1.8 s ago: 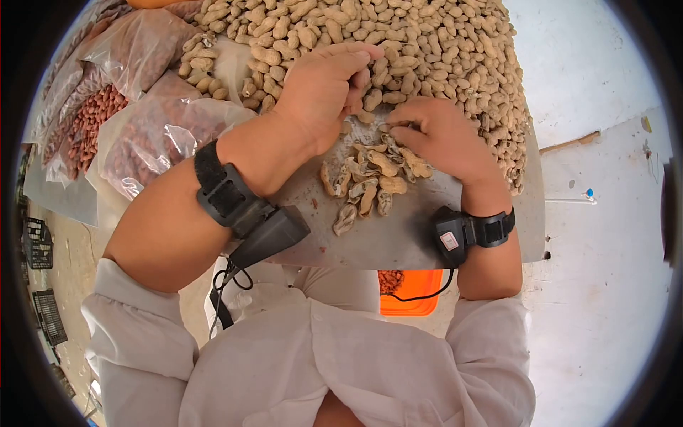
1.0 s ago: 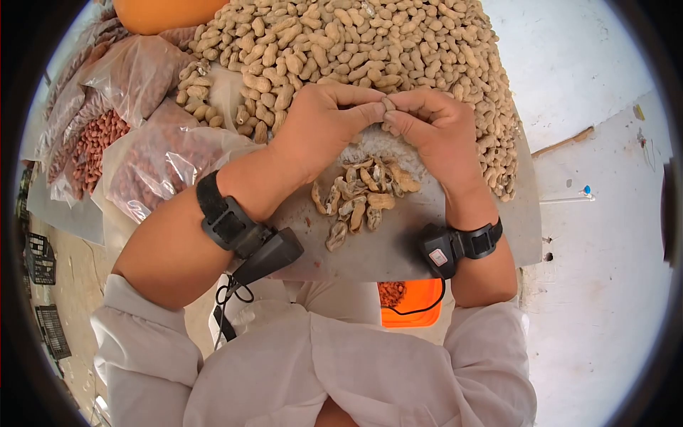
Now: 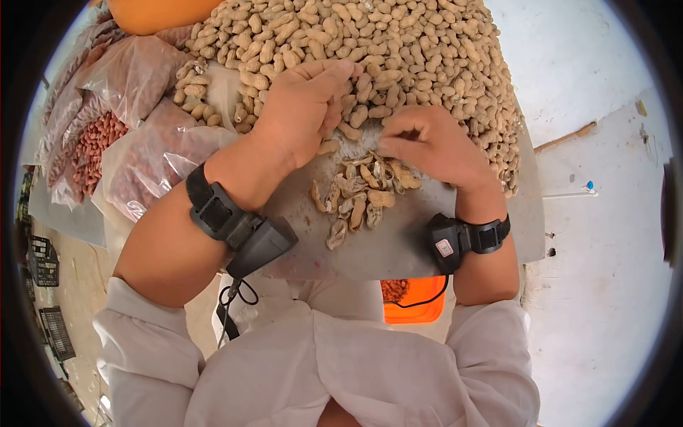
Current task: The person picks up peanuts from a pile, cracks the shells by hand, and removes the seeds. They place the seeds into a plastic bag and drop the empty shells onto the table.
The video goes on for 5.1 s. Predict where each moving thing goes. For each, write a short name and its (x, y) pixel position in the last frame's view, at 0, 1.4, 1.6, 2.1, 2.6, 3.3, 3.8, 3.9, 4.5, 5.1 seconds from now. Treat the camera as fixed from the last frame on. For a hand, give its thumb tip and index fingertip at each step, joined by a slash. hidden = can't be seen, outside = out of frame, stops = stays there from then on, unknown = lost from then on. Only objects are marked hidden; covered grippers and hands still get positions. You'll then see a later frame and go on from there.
tan peanut pod: hidden (386, 88) (377, 89) (382, 88) (379, 100) (378, 87) (368, 105) (367, 107) hidden hidden
handful of red peanut kernels: hidden (342, 96) (338, 95) (338, 97) hidden hidden (344, 116) (346, 116) hidden hidden
left hand: (348, 67)/(359, 77) (381, 96)/(385, 82) (378, 96)/(381, 85) (376, 98)/(379, 94) (372, 108)/(368, 112) (373, 90)/(379, 91) (353, 82)/(368, 94) (354, 85)/(370, 97) (330, 63)/(347, 65) (359, 79)/(367, 80)
right hand: (388, 147)/(384, 142) (409, 82)/(390, 80) (399, 90)/(385, 86) (391, 97)/(379, 93) (387, 112)/(381, 115) (402, 93)/(386, 88) (385, 109)/(379, 93) (385, 109)/(380, 95) (391, 131)/(387, 123) (393, 112)/(395, 107)

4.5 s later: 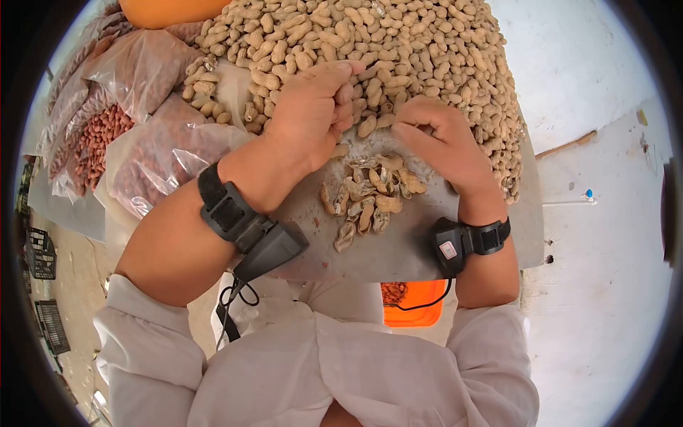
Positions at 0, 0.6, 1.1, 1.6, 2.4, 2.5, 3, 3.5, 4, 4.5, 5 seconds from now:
tan peanut pod: hidden (400, 108) (393, 97) (389, 103) (398, 93) (397, 93) (389, 100) (383, 100) (392, 98) (390, 104) (391, 96)
handful of red peanut kernels: hidden hidden (356, 102) hidden hidden hidden (361, 113) (362, 116) (364, 117) (364, 119) hidden
left hand: (345, 66)/(361, 70) (373, 84)/(380, 85) (396, 103)/(395, 101) (388, 107)/(388, 106) (382, 90)/(394, 87) (379, 89)/(396, 88) (364, 85)/(377, 104) (369, 82)/(383, 105) (372, 80)/(388, 108) (374, 89)/(387, 113) (382, 95)/(389, 108)
right hand: (402, 136)/(398, 129) (404, 118)/(406, 113) (399, 113)/(397, 103) (392, 118)/(391, 114) (411, 101)/(404, 89) (411, 101)/(406, 90) (404, 110)/(401, 96) (405, 109)/(402, 99) (404, 108)/(406, 94) (411, 101)/(408, 92) (401, 109)/(403, 101)

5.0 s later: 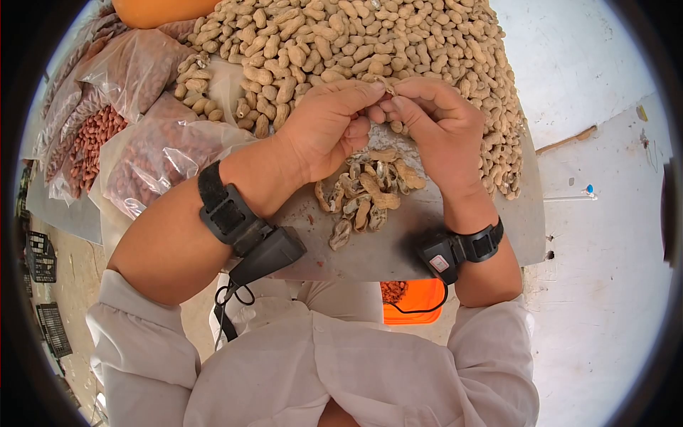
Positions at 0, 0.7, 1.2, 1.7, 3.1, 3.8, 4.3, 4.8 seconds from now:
tan peanut pod: (386, 88) (381, 96) (382, 90) (403, 92) hidden hidden hidden hidden
single peanut kernel: hidden hidden hidden hidden (391, 103) (415, 94) (403, 98) (399, 95)
left hand: (377, 86)/(384, 101) (376, 100)/(379, 105) (378, 98)/(381, 100) (384, 102)/(389, 100) (383, 107)/(384, 106) (392, 110)/(394, 114) (394, 105)/(398, 106) (395, 102)/(395, 98)
right hand: (397, 101)/(399, 92) (392, 111)/(394, 105) (397, 105)/(398, 100) (415, 96)/(411, 92) (404, 105)/(395, 100) (430, 96)/(420, 83) (412, 102)/(410, 91) (405, 106)/(405, 96)

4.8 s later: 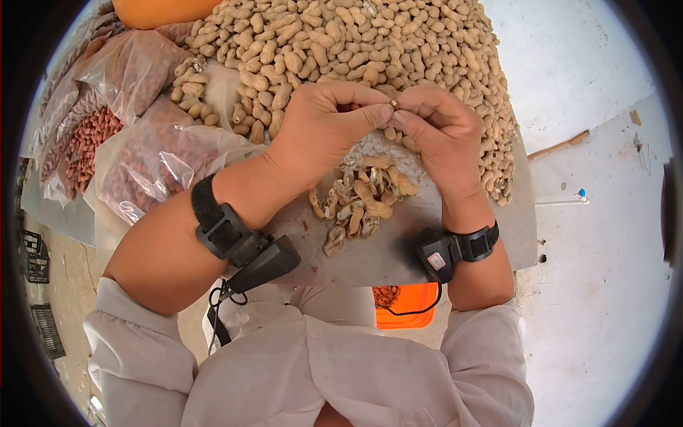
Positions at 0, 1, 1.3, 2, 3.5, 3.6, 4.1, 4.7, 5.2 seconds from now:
single peanut kernel: (394, 104) (392, 108) (394, 106) hidden (392, 108) (391, 108) (392, 108) (391, 109) (388, 117)
left hand: (390, 111)/(389, 106) (381, 108)/(386, 111) (382, 104)/(389, 105) (371, 84)/(366, 96) (379, 109)/(391, 111) (379, 108)/(389, 114) (387, 112)/(390, 110) (387, 114)/(390, 111) (378, 117)/(382, 116)
right hand: (399, 115)/(399, 105) (398, 114)/(391, 101) (401, 110)/(392, 95) (391, 117)/(387, 93) (402, 108)/(397, 108) (402, 109)/(396, 108) (403, 110)/(400, 111) (402, 111)/(399, 112) (399, 116)/(395, 121)

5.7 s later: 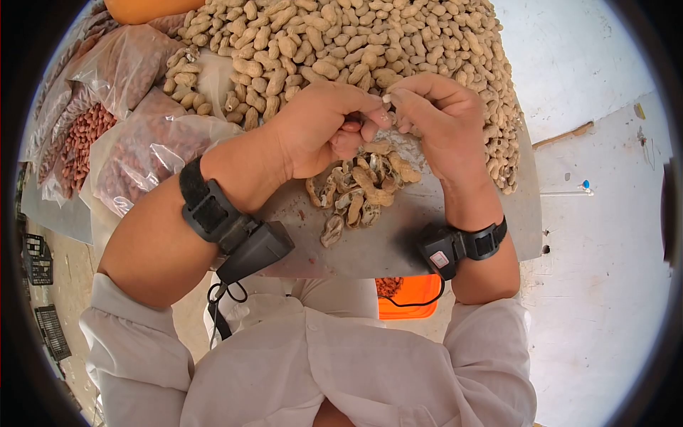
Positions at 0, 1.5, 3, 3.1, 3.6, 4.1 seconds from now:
handful of red peanut kernels: (351, 125) (328, 85) hidden hidden (344, 96) (346, 102)
left hand: (380, 103)/(380, 118) (344, 49)/(358, 65) (374, 82)/(378, 85) (372, 78)/(380, 84) (358, 69)/(368, 77) (353, 62)/(359, 87)
right hand: (400, 93)/(392, 95) (401, 88)/(400, 76) (381, 97)/(375, 101) (385, 91)/(376, 96) (387, 86)/(379, 77) (387, 93)/(386, 77)

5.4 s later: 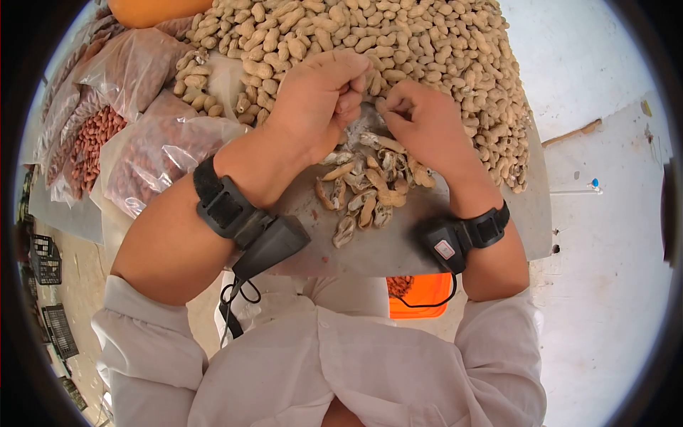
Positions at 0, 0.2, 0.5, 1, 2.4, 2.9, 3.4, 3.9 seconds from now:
long tan peanut pod: (382, 107) (399, 82) (394, 78) (400, 77) (390, 77) (391, 77) hidden hidden
handful of red peanut kernels: hidden hidden hidden (359, 84) hidden (352, 92) (320, 70) (328, 74)
left hand: (360, 59)/(370, 69) (379, 73)/(381, 74) (389, 74)/(391, 74) (401, 83)/(409, 79) (371, 66)/(385, 80) (357, 57)/(369, 71) (322, 33)/(340, 38) (331, 36)/(349, 42)
right hand: (388, 113)/(394, 104) (401, 95)/(407, 85) (401, 95)/(408, 82) (419, 87)/(410, 73) (401, 89)/(397, 74) (401, 96)/(400, 77) (366, 147)/(356, 135) (364, 145)/(344, 138)

